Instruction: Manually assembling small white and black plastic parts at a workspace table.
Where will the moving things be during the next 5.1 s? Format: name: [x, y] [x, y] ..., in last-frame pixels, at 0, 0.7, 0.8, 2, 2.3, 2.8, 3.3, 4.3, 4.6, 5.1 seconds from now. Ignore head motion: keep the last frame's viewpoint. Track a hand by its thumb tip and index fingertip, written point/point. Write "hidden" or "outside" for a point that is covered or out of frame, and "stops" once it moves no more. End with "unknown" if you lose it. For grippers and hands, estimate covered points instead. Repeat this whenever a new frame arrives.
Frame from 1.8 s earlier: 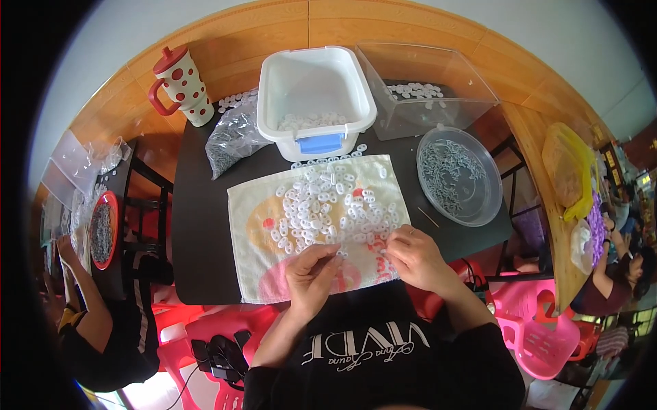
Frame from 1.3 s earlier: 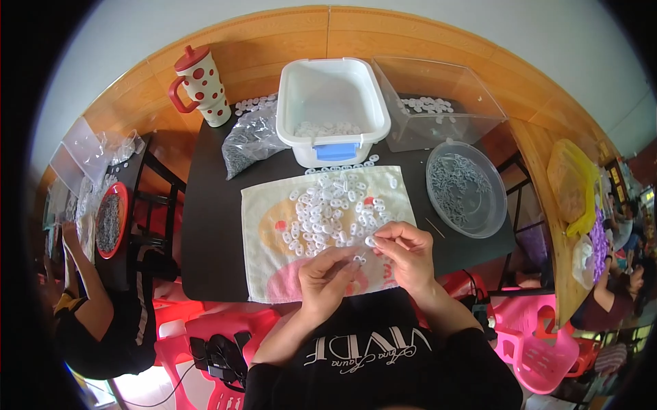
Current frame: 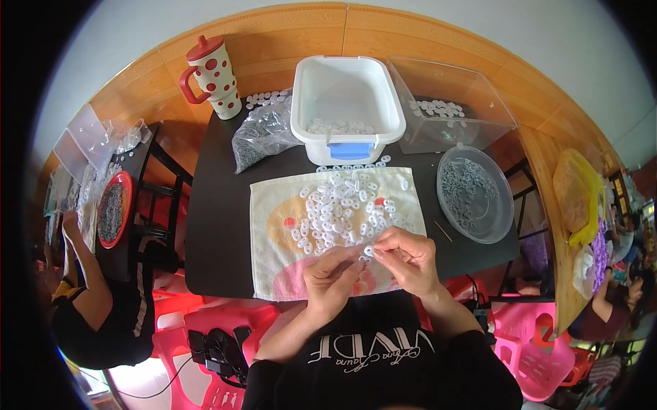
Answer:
white oval plastic base: [363, 259] [364, 259] [365, 257] hidden hidden hidden [459, 93] hidden hidden hidden
white oval plastic cap: [369, 251] [366, 257] [367, 255] hidden hidden hidden [459, 93] hidden hidden hidden
left hand: [358, 267]/[360, 248] [359, 266]/[363, 250] [359, 267]/[364, 252] [347, 281]/[357, 273] [347, 280]/[356, 275] [345, 281]/[355, 275] [356, 278]/[362, 266] stops
right hand: [376, 254]/[376, 251] [374, 260]/[373, 257] [374, 261]/[373, 259] [372, 289]/[371, 283] [372, 290]/[370, 284] [370, 287]/[370, 283] [481, 105]/[480, 105] [462, 191]/[464, 188] [464, 192]/[465, 187] [469, 191]/[470, 185]

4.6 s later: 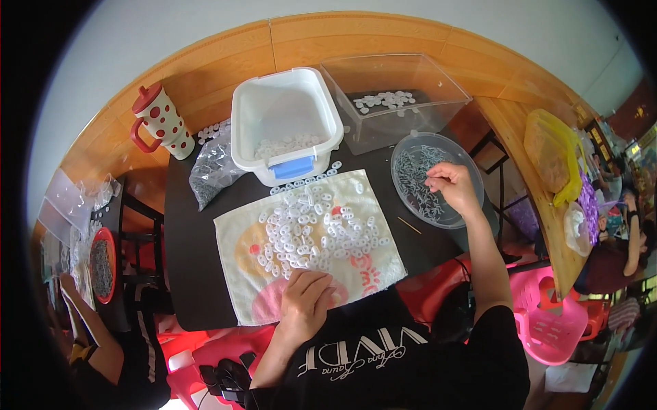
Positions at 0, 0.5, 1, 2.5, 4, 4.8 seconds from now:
white oval plastic base: hidden hidden hidden [321, 265] [331, 276] [321, 271]
left hand: [329, 289]/[330, 280] [329, 289]/[330, 280] [324, 282]/[324, 272] [317, 271]/[318, 258] [326, 279]/[328, 274] [321, 279]/[320, 264]
right hand: [428, 180]/[427, 175] [432, 178]/[432, 172] [355, 266]/[349, 263] [360, 269]/[353, 266] [340, 272]/[333, 271] [368, 258]/[359, 250]

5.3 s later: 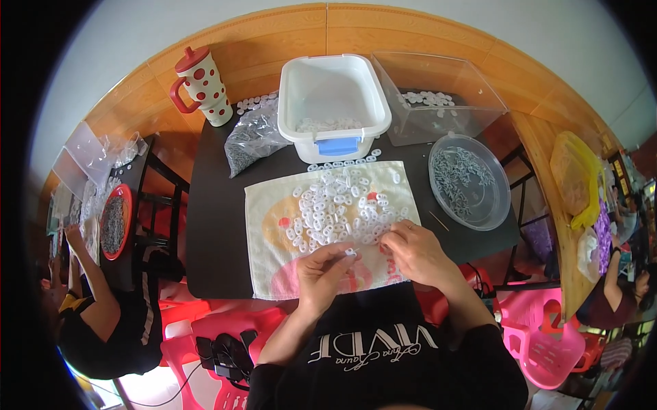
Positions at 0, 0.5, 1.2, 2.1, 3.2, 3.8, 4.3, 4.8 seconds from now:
left hand: [349, 259]/[351, 245] [347, 260]/[348, 245] [349, 260]/[350, 245] [358, 263]/[358, 247] [360, 267]/[359, 246] [359, 267]/[358, 249] [360, 261]/[352, 263] [360, 262]/[348, 263]
right hand: [395, 250]/[388, 244] [391, 251]/[388, 238] [385, 255]/[383, 252] [373, 245]/[372, 243] [371, 253]/[365, 250] [373, 251]/[370, 247] [374, 247]/[372, 241] [370, 245]/[369, 240]

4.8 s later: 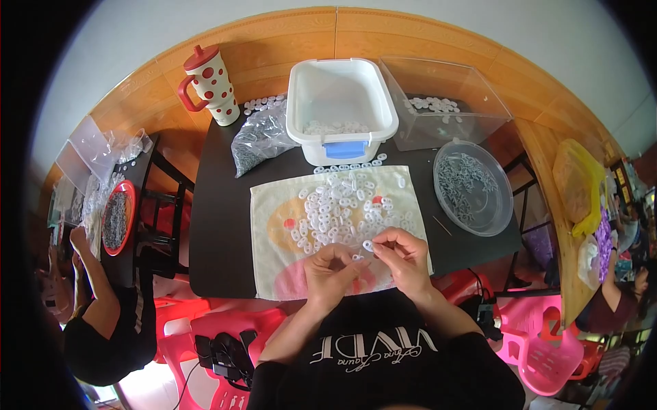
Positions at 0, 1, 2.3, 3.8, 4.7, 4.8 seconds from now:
left hand: [364, 265]/[352, 266] [361, 264]/[356, 256] [355, 267]/[362, 253] [348, 277]/[355, 270] [359, 275]/[363, 260] [360, 275]/[362, 260]
right hand: [374, 248]/[374, 243] [373, 254]/[367, 250] [375, 264]/[369, 261] [369, 283]/[371, 278] [393, 207]/[387, 199] [380, 218]/[373, 210]

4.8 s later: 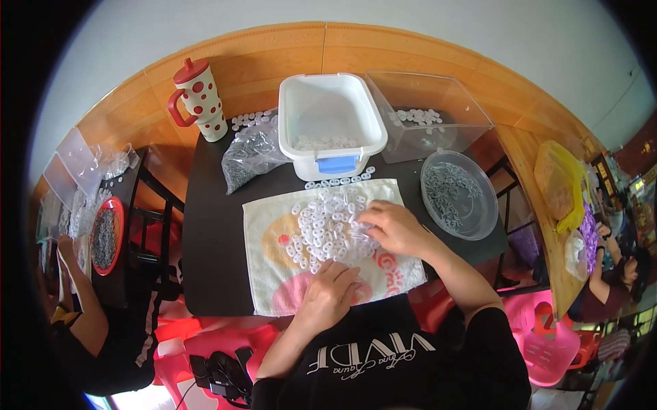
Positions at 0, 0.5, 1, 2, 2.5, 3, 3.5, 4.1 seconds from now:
white oval plastic piece: hidden hidden hidden [365, 230] [367, 257] hidden hidden hidden
left hand: [356, 285]/[358, 271] [355, 286]/[357, 271] [354, 283]/[354, 271] [354, 278]/[356, 267] [366, 269]/[362, 247] [352, 278]/[358, 267] [351, 282]/[359, 271] [346, 282]/[351, 270]
right hand: [372, 230]/[364, 222] [378, 234]/[371, 227] [377, 237]/[374, 233] [371, 232]/[369, 228] [376, 258]/[374, 252] [468, 205]/[467, 201] [464, 222]/[460, 219] [454, 217]/[454, 211]

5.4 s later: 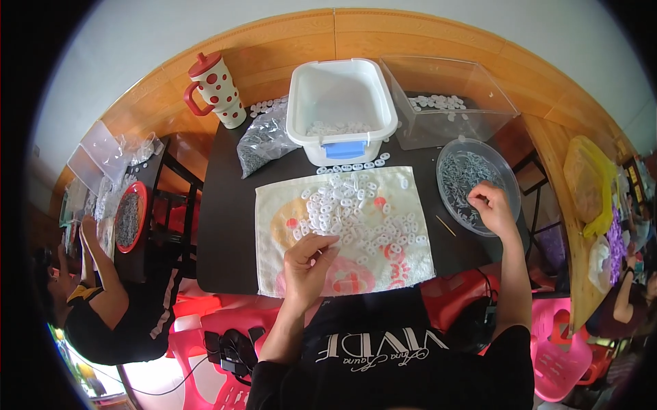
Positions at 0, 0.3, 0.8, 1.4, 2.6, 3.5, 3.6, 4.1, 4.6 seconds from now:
small dark gray pin: hidden [468, 193] [469, 193] [474, 187] [391, 241] [383, 248] [383, 247] [357, 252] [351, 241]
left hand: [333, 251]/[335, 240] [336, 254]/[338, 245] [337, 254]/[338, 244] [337, 255]/[338, 244] [337, 265]/[342, 255] [312, 254]/[313, 240] [313, 252]/[314, 240] [337, 246]/[336, 227] [332, 245]/[332, 235]
right hand: [472, 199]/[473, 199] [471, 191]/[471, 191] [473, 190]/[472, 187] [475, 186]/[474, 189] [394, 245]/[394, 240] [390, 251]/[388, 245] [390, 249]/[389, 244] [364, 252]/[364, 245] [358, 244]/[355, 236]

